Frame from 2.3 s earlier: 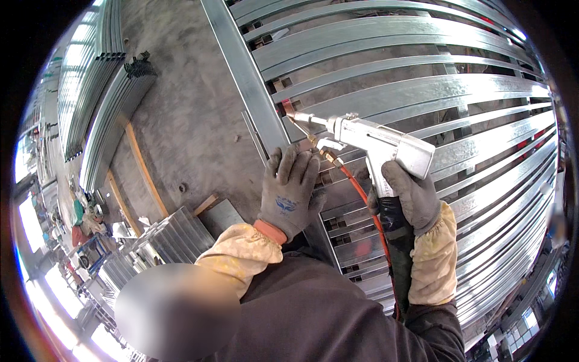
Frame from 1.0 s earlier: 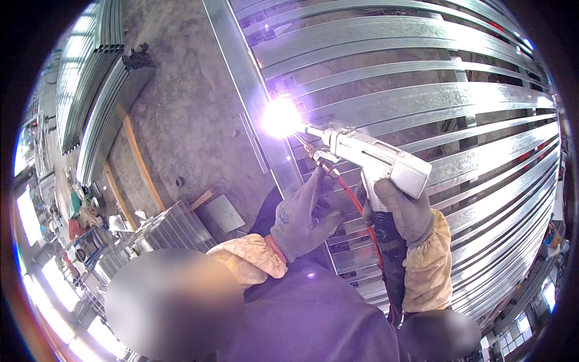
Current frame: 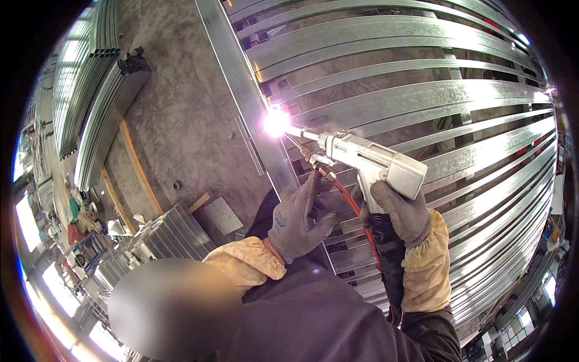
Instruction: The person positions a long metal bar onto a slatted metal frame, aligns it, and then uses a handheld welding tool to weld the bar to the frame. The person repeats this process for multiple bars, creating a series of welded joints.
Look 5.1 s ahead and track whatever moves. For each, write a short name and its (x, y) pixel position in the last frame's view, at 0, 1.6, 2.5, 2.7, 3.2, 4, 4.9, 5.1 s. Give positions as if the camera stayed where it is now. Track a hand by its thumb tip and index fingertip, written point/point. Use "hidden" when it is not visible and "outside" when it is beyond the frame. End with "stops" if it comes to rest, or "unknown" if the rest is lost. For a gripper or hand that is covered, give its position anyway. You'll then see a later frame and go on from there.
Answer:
silver handheld laser welding gun with hose: (371, 165) (372, 162) (373, 163) (373, 164) (373, 166) (375, 170) (377, 175) (377, 175)
left hand: (332, 219)/(315, 168) (331, 219)/(314, 169) (327, 218)/(315, 169) (328, 220)/(315, 168) (328, 222)/(315, 169) (329, 226)/(318, 173) (323, 228)/(323, 181) (326, 229)/(325, 181)
right hand: (371, 185)/(366, 165) (372, 185)/(367, 163) (371, 189)/(365, 163) (371, 188)/(366, 162) (371, 190)/(367, 166) (375, 193)/(368, 170) (376, 200)/(368, 183) (377, 200)/(368, 183)

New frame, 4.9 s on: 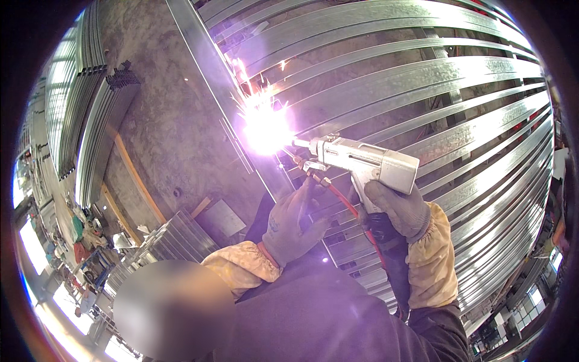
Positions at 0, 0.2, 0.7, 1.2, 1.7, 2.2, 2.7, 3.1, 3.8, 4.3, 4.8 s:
silver handheld laser welding gun with hose: (364, 162) (364, 162) (364, 165) (366, 168) (368, 171) (369, 173) (370, 176) (371, 177) (372, 181) (376, 185) (363, 149)
left hand: (318, 220)/(311, 173) (321, 221)/(313, 173) (321, 226)/(314, 176) (322, 228)/(316, 178) (321, 229)/(317, 180) (321, 231)/(318, 184) (322, 233)/(319, 186) (322, 234)/(320, 188) (321, 236)/(320, 192) (324, 240)/(319, 195) (326, 214)/(304, 158)
right hand: (365, 187)/(357, 171) (366, 187)/(356, 171) (367, 190)/(357, 173) (370, 192)/(360, 171) (371, 195)/(359, 180) (372, 195)/(361, 181) (373, 199)/(362, 185) (375, 201)/(363, 187) (375, 204)/(363, 191) (377, 211)/(368, 187) (365, 175)/(360, 158)

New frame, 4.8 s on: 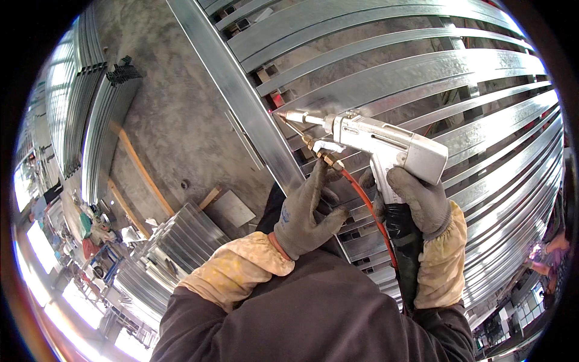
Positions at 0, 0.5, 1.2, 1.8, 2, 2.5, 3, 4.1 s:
silver handheld laser welding gun with hose: (384, 145) (379, 143) (379, 147) (379, 147) (378, 148) (378, 148) (380, 148) (393, 209)
left hand: (343, 213)/(320, 153) (338, 214)/(317, 156) (334, 213)/(316, 153) (335, 214)/(316, 156) (333, 215)/(316, 157) (334, 214)/(315, 157) (334, 213)/(317, 157) (331, 231)/(334, 204)
right hand: (387, 174)/(379, 153) (380, 170)/(372, 151) (382, 175)/(370, 146) (381, 176)/(370, 148) (382, 177)/(371, 148) (382, 177)/(370, 149) (383, 179)/(370, 151) (398, 227)/(377, 215)

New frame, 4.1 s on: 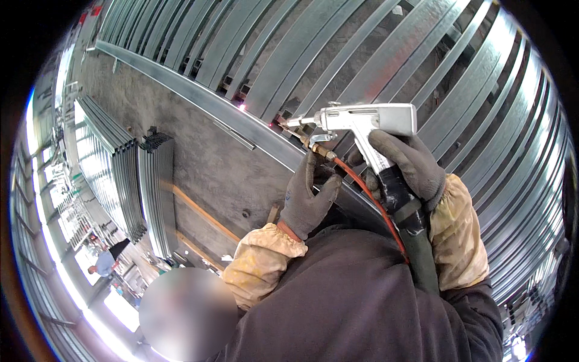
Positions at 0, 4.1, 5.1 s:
silver handheld laser welding gun with hose: (365, 123) hidden (501, 304)
left hand: (335, 180)/(328, 154) (480, 299)/(485, 294) (492, 309)/(492, 305)

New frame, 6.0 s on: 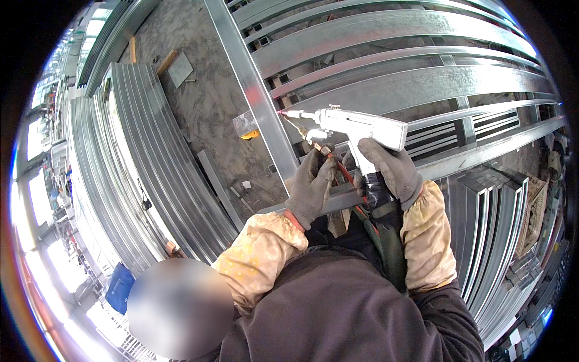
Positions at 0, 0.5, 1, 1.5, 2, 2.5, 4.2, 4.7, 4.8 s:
silver handheld laser welding gun with hose: (360, 129) (360, 128) (360, 130) (360, 132) (361, 136) (362, 140) (364, 152) (366, 155) (367, 156)
left hand: (332, 161)/(335, 153) (331, 159)/(335, 149) (333, 159)/(338, 153) (334, 163)/(340, 157) (335, 166)/(340, 158) (336, 174)/(340, 163) (342, 185)/(340, 174) (343, 190)/(340, 177) (343, 191)/(341, 178)
right hand: (362, 144)/(354, 145) (362, 139)/(353, 144) (361, 144)/(353, 148) (360, 147)/(354, 152) (362, 151)/(355, 152) (364, 155)/(355, 156) (366, 171)/(358, 164) (368, 174)/(359, 167) (368, 175)/(360, 168)

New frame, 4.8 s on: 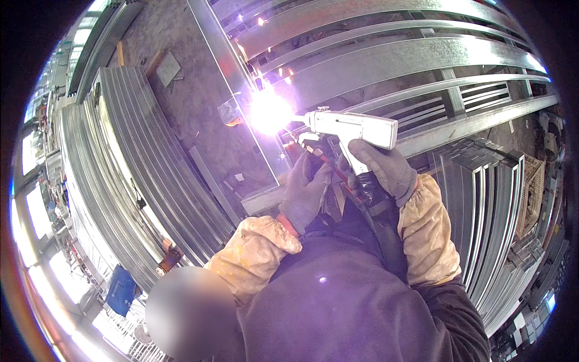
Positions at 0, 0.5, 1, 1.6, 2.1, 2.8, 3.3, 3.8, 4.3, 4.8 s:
silver handheld laser welding gun with hose: (349, 129) (350, 135) (354, 140) (365, 160) (369, 157) (373, 157) (364, 158) stops
left hand: (328, 167)/(326, 155) (329, 169)/(329, 162) (332, 174)/(331, 164) (341, 189)/(336, 185) (330, 190)/(329, 178) (289, 184)/(271, 175) (314, 199)/(305, 163) (320, 199)/(311, 159) (320, 200)/(313, 160) (320, 201)/(314, 163)
right hand: (352, 147)/(344, 143) (353, 155)/(344, 152) (354, 158)/(346, 155) (365, 179)/(357, 161) (370, 175)/(361, 165) (373, 174)/(363, 166) (364, 175)/(356, 160) (364, 177)/(358, 163) stops

